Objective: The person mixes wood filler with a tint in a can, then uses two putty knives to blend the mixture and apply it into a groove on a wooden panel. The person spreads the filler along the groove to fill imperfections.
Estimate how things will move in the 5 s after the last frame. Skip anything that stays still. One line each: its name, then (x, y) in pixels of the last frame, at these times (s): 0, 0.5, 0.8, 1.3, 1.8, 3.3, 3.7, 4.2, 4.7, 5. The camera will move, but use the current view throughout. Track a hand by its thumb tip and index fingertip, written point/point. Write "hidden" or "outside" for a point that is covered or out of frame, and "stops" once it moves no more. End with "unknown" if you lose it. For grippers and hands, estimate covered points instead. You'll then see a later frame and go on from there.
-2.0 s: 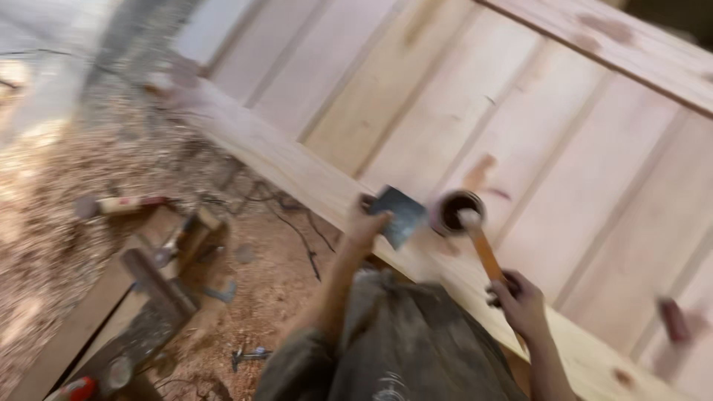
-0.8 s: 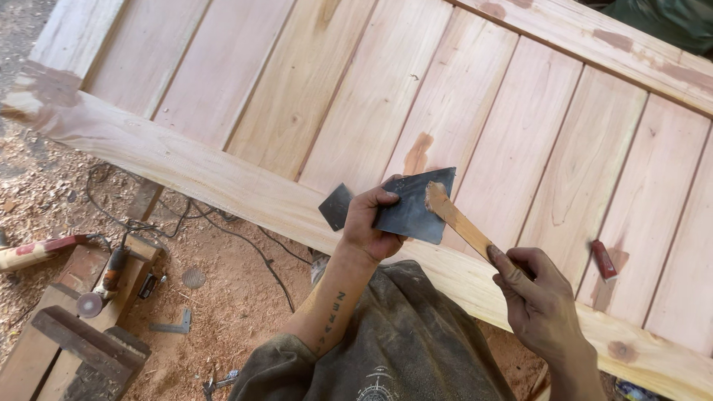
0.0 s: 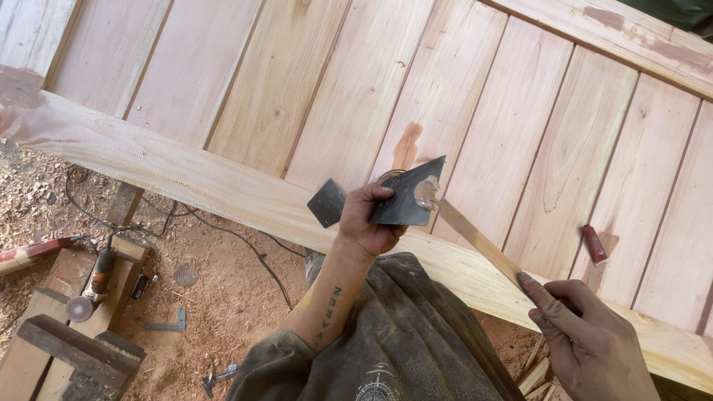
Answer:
blue-gray metal putty knife: (410, 195) (401, 192) (350, 154) (385, 139) (391, 138) (393, 162) (386, 163) (383, 168) (389, 178) (379, 175)
wooden stirring stick: (486, 246) (464, 240) (456, 226) (460, 245) (463, 230) (468, 270) (400, 225) (399, 230) (397, 251) (392, 270)
open can of wood filler: (391, 176) (391, 176) (391, 176) (411, 167) (427, 168) (432, 197) (432, 200) (429, 209) (434, 223) (429, 220)
left hand: (387, 188)/(402, 179) (378, 185)/(396, 176) (332, 156)/(345, 144) (381, 145)/(389, 142) (383, 136)/(390, 137) (385, 160)/(392, 157) (378, 161)/(384, 156) (375, 167)/(380, 160) (379, 177)/(386, 169) (371, 176)/(375, 168)
right hand: (527, 311)/(520, 275) (505, 305)/(495, 267) (482, 254)/(483, 242) (413, 198)/(414, 199) (409, 200)/(415, 205) (417, 233)/(413, 233) (405, 240)/(411, 237) (411, 254)/(413, 250) (396, 260)/(401, 261) (385, 248)/(390, 252)

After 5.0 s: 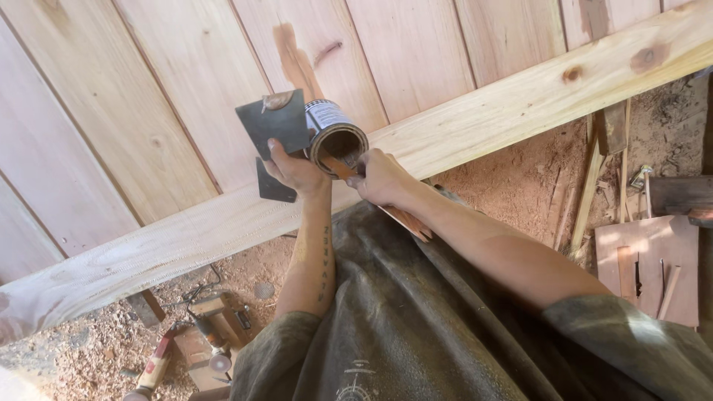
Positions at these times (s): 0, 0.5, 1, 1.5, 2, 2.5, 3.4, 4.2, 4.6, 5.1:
blue-gray metal putty knife: (275, 124) (263, 119) (231, 104) (234, 109) (252, 113) (255, 131) (299, 114) (315, 113) stops
wooden stirring stick: (373, 194) (363, 185) (372, 155) (396, 117) (373, 124) (345, 131) (416, 92) (483, 78) (467, 119) (502, 112)
open can of wood filler: (335, 140) (325, 133) (311, 109) stops
left hand: (264, 134)/(268, 120) (249, 127)/(252, 118) (206, 108)/(213, 98) (199, 116)/(200, 83) (211, 116)/(214, 68) (210, 136)/(202, 95) (256, 119)/(270, 77) (276, 115)/(282, 84) (277, 116)/(280, 89) (282, 113)/(287, 86)
right hand: (350, 180)/(359, 179) (343, 166)/(351, 168) (384, 168)/(395, 159) (427, 152)/(427, 138) (442, 135)/(436, 119) (420, 156)/(374, 134) (544, 129)/(502, 99) (568, 101)/(539, 87) (534, 133)/(524, 128) (577, 127)/(554, 118)

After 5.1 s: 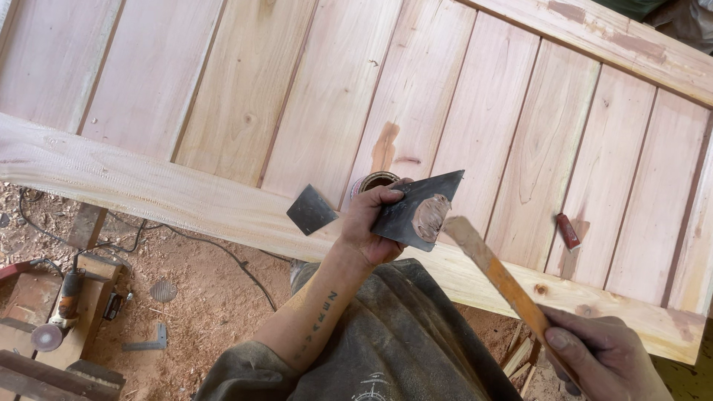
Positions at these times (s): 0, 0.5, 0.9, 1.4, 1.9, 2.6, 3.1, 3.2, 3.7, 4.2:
blue-gray metal putty knife: (417, 211) (414, 212) (398, 201) (336, 171) (305, 172) (367, 208) (367, 200) stops
wooden stirring stick: (509, 290) (492, 294) (485, 278) (425, 249) (398, 237) stops
small red tint tube: (567, 231) (567, 231) (567, 231) (567, 231) (567, 231) (555, 226) (457, 273) (426, 282) (279, 259) (250, 253)
left hand: (398, 193)/(412, 181) (396, 194)/(409, 183) (381, 189)/(391, 183) (320, 161)/(333, 154) (286, 160)/(307, 149) (348, 212)/(347, 202) (348, 202)/(339, 200) (324, 209)/(328, 212) (249, 235)/(259, 229) (175, 237)/(181, 221)
right hand: (551, 331)/(535, 316) (529, 328)/(515, 320) (516, 308)/(501, 298) (443, 272)/(442, 273) (410, 213)/(407, 217) (562, 216)/(580, 207) (456, 274)/(460, 268) (422, 285)/(428, 273) (270, 225)/(286, 208) (272, 205)/(276, 187)

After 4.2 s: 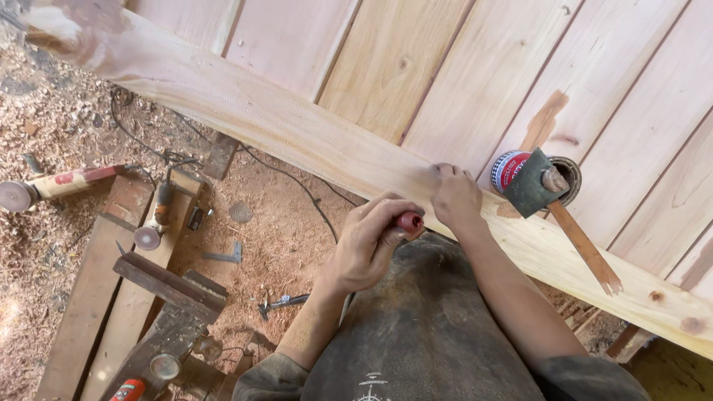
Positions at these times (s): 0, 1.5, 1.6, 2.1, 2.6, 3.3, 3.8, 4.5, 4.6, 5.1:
dark metal putty knife: hidden (590, 312) (588, 314) (596, 308) (595, 294) (610, 316) (607, 324) (604, 332) (603, 332) (608, 324)
small red tint tube: (409, 224) (511, 287) (514, 288) (518, 266) (508, 269) (515, 279) (518, 288) (519, 296) (517, 286) (516, 272)
left hand: (408, 223)/(414, 206) (552, 307)/(590, 301) (556, 305)/(593, 301) (581, 294)/(591, 277) (602, 338)/(584, 281) (590, 318)/(599, 294) (584, 315)/(603, 299) (584, 315)/(608, 308) (597, 311)/(611, 302) (595, 299)/(597, 291)
right hand: (430, 174)/(434, 153) (641, 315)/(658, 284) (643, 316)/(658, 282) (659, 313)/(671, 282) (657, 298)/(677, 271) (675, 325)/(704, 294) (671, 330)/(706, 299) (667, 340)/(701, 306) (666, 339)/(700, 306) (673, 336)/(703, 304)

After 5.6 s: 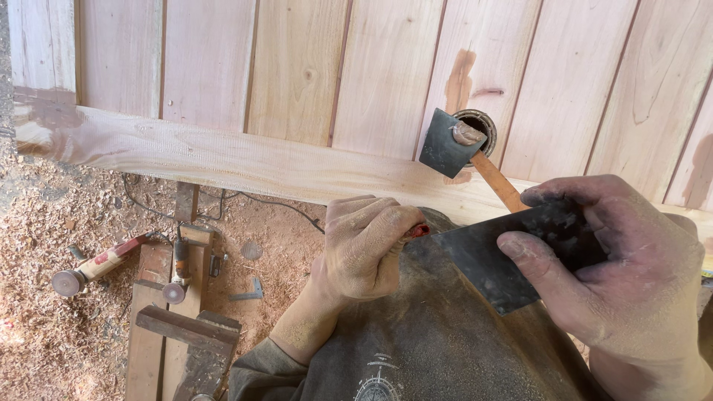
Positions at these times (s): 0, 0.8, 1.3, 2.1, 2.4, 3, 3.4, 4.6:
dark metal putty knife: (515, 254) (502, 246) (499, 238) (500, 231) (496, 231) (483, 235) (502, 240) (508, 257)
small red tint tube: (417, 231) (416, 226) (424, 215) (441, 199) (444, 194) (444, 200) (429, 221) (449, 235)
left hand: (404, 231)/(418, 216) (397, 227)/(416, 210) (397, 217)/(416, 212) (417, 208)/(428, 206) (417, 212)/(433, 198) (416, 209)/(426, 197) (428, 214)/(433, 208) (433, 231)/(437, 228)
right hand: (509, 238)/(540, 198) (503, 228)/(532, 190) (502, 218)/(534, 184) (505, 208)/(535, 184) (501, 207)/(525, 184) (497, 207)/(503, 186) (520, 217)/(531, 197) (515, 235)/(530, 206)

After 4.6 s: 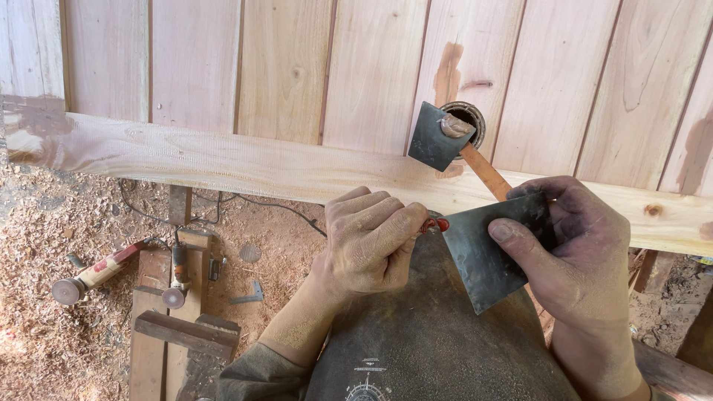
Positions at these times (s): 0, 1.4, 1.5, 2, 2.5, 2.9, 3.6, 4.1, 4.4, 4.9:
blue-gray metal putty knife: (438, 137) (438, 137) (438, 137) (438, 137) (438, 137) (438, 137) (450, 139) (466, 175) (494, 186) (446, 204)
dark metal putty knife: (495, 247) (494, 246) (494, 245) (479, 239) (568, 218) (598, 223) (659, 169) (641, 186) (594, 205) (536, 209)
small red tint tube: (429, 225) (437, 224) (436, 223) (431, 207) (383, 179) (362, 166) (360, 173) stops
left hand: (417, 223)/(420, 219) (422, 218)/(425, 217) (420, 218)/(424, 217) (411, 203)/(422, 196) (376, 148)/(379, 145) (373, 155)/(360, 135) (437, 136)/(434, 135) (429, 177)/(429, 151) (448, 188)/(455, 153) (405, 199)/(405, 169)
right hand: (500, 225)/(515, 195) (500, 220)/(513, 193) (499, 219)/(512, 193) (487, 212)/(491, 188) (589, 212)/(593, 200) (637, 225)/(615, 199) outside/(690, 153) (688, 210)/(647, 178) (609, 255)/(587, 206) (524, 262)/(521, 228)

